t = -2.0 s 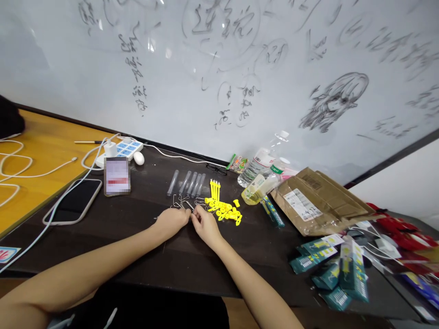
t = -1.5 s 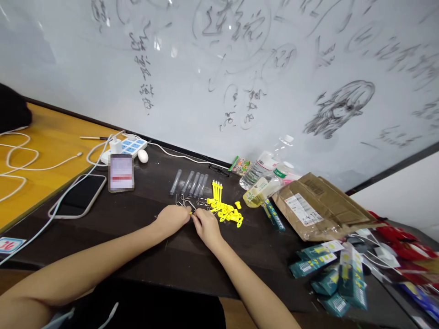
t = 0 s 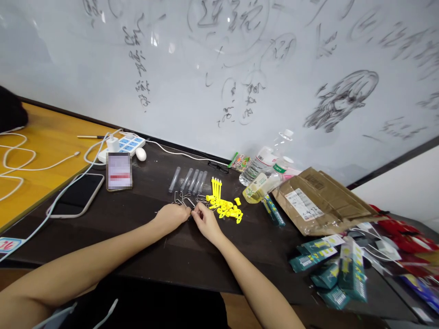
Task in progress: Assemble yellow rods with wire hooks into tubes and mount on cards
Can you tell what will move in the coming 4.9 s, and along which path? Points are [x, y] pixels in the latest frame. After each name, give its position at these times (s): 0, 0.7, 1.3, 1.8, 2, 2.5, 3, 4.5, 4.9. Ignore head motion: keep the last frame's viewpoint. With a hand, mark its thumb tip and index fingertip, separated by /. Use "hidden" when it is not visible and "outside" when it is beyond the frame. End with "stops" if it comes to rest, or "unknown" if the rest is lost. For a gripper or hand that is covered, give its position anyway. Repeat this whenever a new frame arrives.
left hand: [185, 213]/[182, 215] [190, 216]/[184, 217] [185, 217]/[184, 220] [184, 215]/[183, 217] [188, 212]/[185, 213] [198, 216]/[195, 209] [199, 219]/[195, 216] [183, 211]/[193, 208] [188, 214]/[193, 208]
right hand: [194, 213]/[196, 217] [196, 216]/[196, 219] [195, 217]/[197, 220] [194, 215]/[196, 217] [196, 211]/[195, 216] [202, 211]/[197, 207] [199, 207]/[201, 206] [199, 207]/[196, 214] [196, 210]/[194, 212]

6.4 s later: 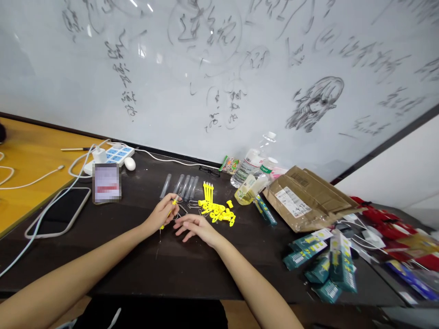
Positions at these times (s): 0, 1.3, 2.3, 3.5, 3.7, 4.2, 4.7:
yellow plastic rod: [169, 213] [166, 227] [166, 231] [161, 238] stops
metal wire hook: [158, 246] [155, 252] [153, 256] [154, 261] [154, 259] [154, 260] [156, 255]
yellow plastic clip piece: hidden [208, 209] [187, 217] [188, 221] [188, 220] [185, 215] [191, 217]
left hand: [177, 204]/[180, 201] [182, 206]/[181, 212] [184, 211]/[181, 214] [185, 212]/[180, 215] [185, 213]/[181, 216] [184, 210]/[181, 213] [183, 210]/[181, 213]
right hand: [183, 224]/[176, 223] [211, 211]/[210, 210] [188, 221]/[185, 219] [187, 223]/[185, 223] [188, 223]/[185, 224] [186, 216]/[187, 218] [188, 218]/[190, 220]

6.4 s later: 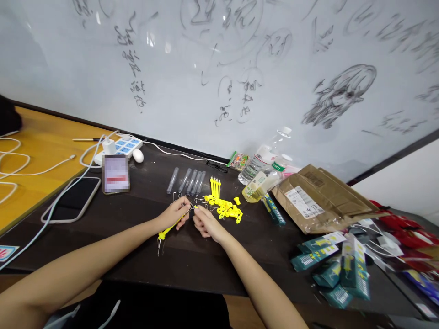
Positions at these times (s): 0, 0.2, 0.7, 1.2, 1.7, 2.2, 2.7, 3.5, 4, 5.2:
yellow plastic clip piece: [195, 208] [197, 213] [193, 210] [193, 209] [193, 209] [193, 209] [192, 211] [193, 210] [200, 209] [190, 201]
right hand: [195, 207]/[199, 217] [196, 206]/[195, 218] [194, 209]/[192, 218] [193, 211]/[191, 218] [193, 212]/[190, 217] [193, 213]/[191, 217] [192, 214]/[194, 216] [195, 211]/[194, 217] [196, 209]/[199, 211] [207, 201]/[204, 200]

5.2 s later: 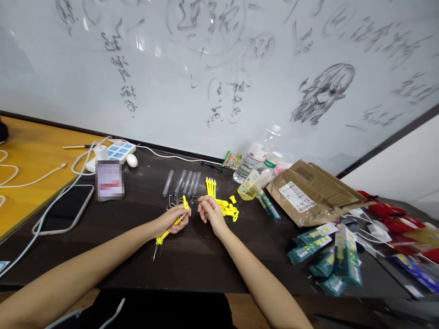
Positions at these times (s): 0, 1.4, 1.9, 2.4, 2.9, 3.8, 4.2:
yellow plastic rod: [171, 228] [165, 237] [171, 226] [175, 225] [177, 223] [182, 214] [189, 207]
metal wire hook: [155, 253] [151, 259] [157, 252] [162, 244] [163, 242] [161, 238] [164, 234]
yellow plastic clip piece: [186, 204] [193, 211] [191, 208] [199, 202] [203, 198] [205, 195] [207, 194]
clear plastic tube: [196, 183] [205, 193] stops
left hand: [190, 211]/[189, 215] [195, 218]/[190, 223] [186, 213]/[189, 207] [190, 211]/[191, 205] [187, 212]/[192, 204] [184, 207]/[186, 196] [187, 208]/[188, 196]
right hand: [203, 203]/[200, 202] [199, 199]/[198, 190] [196, 203]/[194, 197] [203, 198]/[201, 193] [199, 201]/[197, 196] [195, 203]/[197, 200] [195, 204]/[197, 200]

